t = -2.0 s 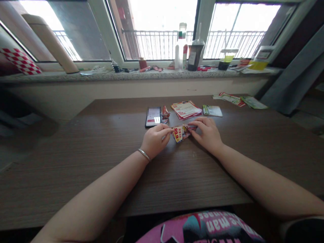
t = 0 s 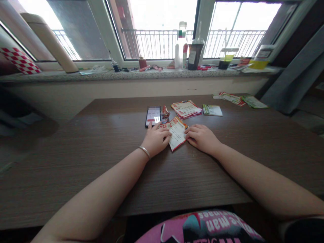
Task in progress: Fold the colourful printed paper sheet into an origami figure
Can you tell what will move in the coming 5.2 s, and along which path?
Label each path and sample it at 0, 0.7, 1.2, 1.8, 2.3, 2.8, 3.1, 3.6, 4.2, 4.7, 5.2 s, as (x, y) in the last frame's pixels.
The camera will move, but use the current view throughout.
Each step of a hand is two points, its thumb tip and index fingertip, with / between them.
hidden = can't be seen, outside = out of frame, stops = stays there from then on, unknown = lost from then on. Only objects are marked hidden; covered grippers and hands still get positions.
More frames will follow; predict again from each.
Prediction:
left hand: (170, 137)/(172, 137) (175, 145)/(180, 143) (177, 149)/(182, 145) (178, 151)/(184, 146) (179, 153)/(186, 149) (178, 154)/(185, 153) (177, 155)/(186, 152) (177, 156)/(188, 151) (180, 153)/(183, 138) (179, 150)/(176, 137) (176, 144)/(179, 125)
right hand: (188, 139)/(187, 140) (189, 136)/(188, 137) (189, 136)/(187, 134) (188, 136)/(188, 136) (189, 133)/(187, 131) (190, 132)/(188, 130) (190, 131)/(189, 131) (190, 132)/(191, 133) (189, 135)/(193, 134) (188, 135)/(194, 132) (189, 134)/(193, 131)

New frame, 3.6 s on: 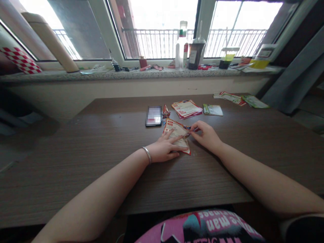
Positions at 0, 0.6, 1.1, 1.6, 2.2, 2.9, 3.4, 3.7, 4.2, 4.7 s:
left hand: (178, 155)/(188, 150) (180, 152)/(183, 138) (180, 149)/(177, 136) (177, 143)/(179, 125) (179, 148)/(181, 125) (177, 141)/(184, 127) (177, 138)/(180, 138) (177, 137)/(180, 136) (184, 140)/(183, 137) (182, 136)/(184, 136)
right hand: (191, 132)/(192, 132) (189, 134)/(194, 133) (189, 134)/(195, 132) (190, 133)/(193, 131) (188, 136)/(192, 132) (187, 138)/(189, 135) (187, 139)/(187, 140) (186, 142)/(184, 138) (187, 137)/(188, 139) (186, 139)/(185, 135)

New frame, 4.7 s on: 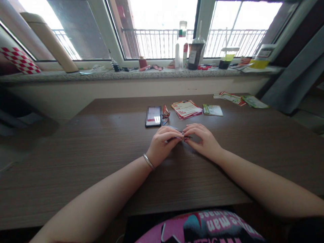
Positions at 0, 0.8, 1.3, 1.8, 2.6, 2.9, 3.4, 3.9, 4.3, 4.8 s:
left hand: (182, 139)/(184, 138) (181, 138)/(183, 136) (180, 138)/(185, 134) (181, 138)/(184, 136) (176, 138)/(178, 138) (181, 141)/(181, 140) (178, 139)/(177, 141) (180, 142)/(178, 145) stops
right hand: (186, 141)/(184, 137) (188, 137)/(189, 137) (190, 139)/(186, 139) (189, 140)/(186, 139) (190, 136)/(189, 137) (188, 139)/(187, 139) (188, 138)/(188, 139) (187, 141)/(186, 141) (186, 143)/(185, 143) (186, 144)/(183, 145)

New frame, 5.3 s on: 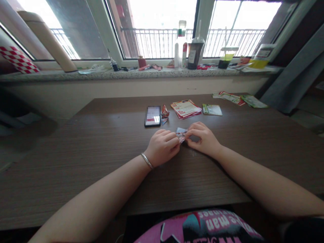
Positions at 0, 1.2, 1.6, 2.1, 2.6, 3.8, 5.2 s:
colourful printed paper sheet: (181, 134) (182, 131) (181, 130) (177, 129) (181, 131) (175, 136) (176, 133)
left hand: (180, 143)/(177, 146) (170, 134)/(171, 134) (165, 131)/(170, 130) (164, 129)/(165, 126) (172, 134)/(175, 134) (164, 132)/(163, 126) (177, 153)/(180, 156)
right hand: (188, 138)/(186, 139) (192, 135)/(192, 136) (191, 136)/(190, 137) (191, 134)/(188, 134) (190, 134)/(186, 131) (186, 146)/(184, 147) (191, 141)/(189, 142)

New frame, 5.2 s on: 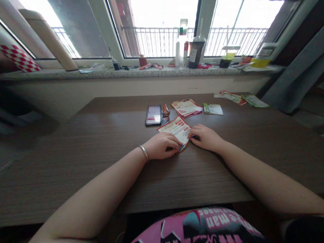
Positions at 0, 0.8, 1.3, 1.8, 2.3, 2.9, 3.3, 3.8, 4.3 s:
left hand: (178, 151)/(181, 154) (179, 149)/(182, 150) (179, 150)/(184, 149) (183, 155)/(188, 149) (183, 159)/(190, 148) (183, 158)/(190, 147) (182, 157)/(188, 144) (179, 148)/(183, 139) (179, 149)/(183, 139)
right hand: (192, 139)/(190, 140) (188, 138)/(186, 139) (189, 133)/(188, 133) (191, 131)/(189, 130) (191, 127)/(190, 127) (192, 127)/(191, 124) (191, 129)/(192, 129) (190, 132)/(191, 132) (191, 130)/(193, 127)

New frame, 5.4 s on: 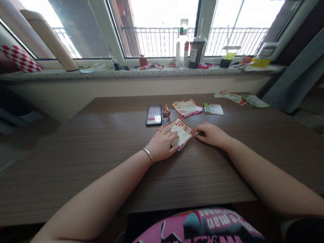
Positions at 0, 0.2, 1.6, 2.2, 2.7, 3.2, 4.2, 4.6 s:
left hand: (181, 147)/(180, 139) (180, 150)/(188, 144) (179, 150)/(185, 144) (181, 149)/(184, 145) (179, 154)/(186, 145) (181, 153)/(187, 143) (181, 150)/(186, 140) (182, 150)/(187, 141)
right hand: (196, 136)/(192, 135) (198, 137)/(192, 135) (195, 139)/(195, 138) (194, 134)/(194, 135) (193, 133)/(195, 133) (194, 129)/(194, 129) (194, 128)/(192, 125) (193, 131)/(192, 122)

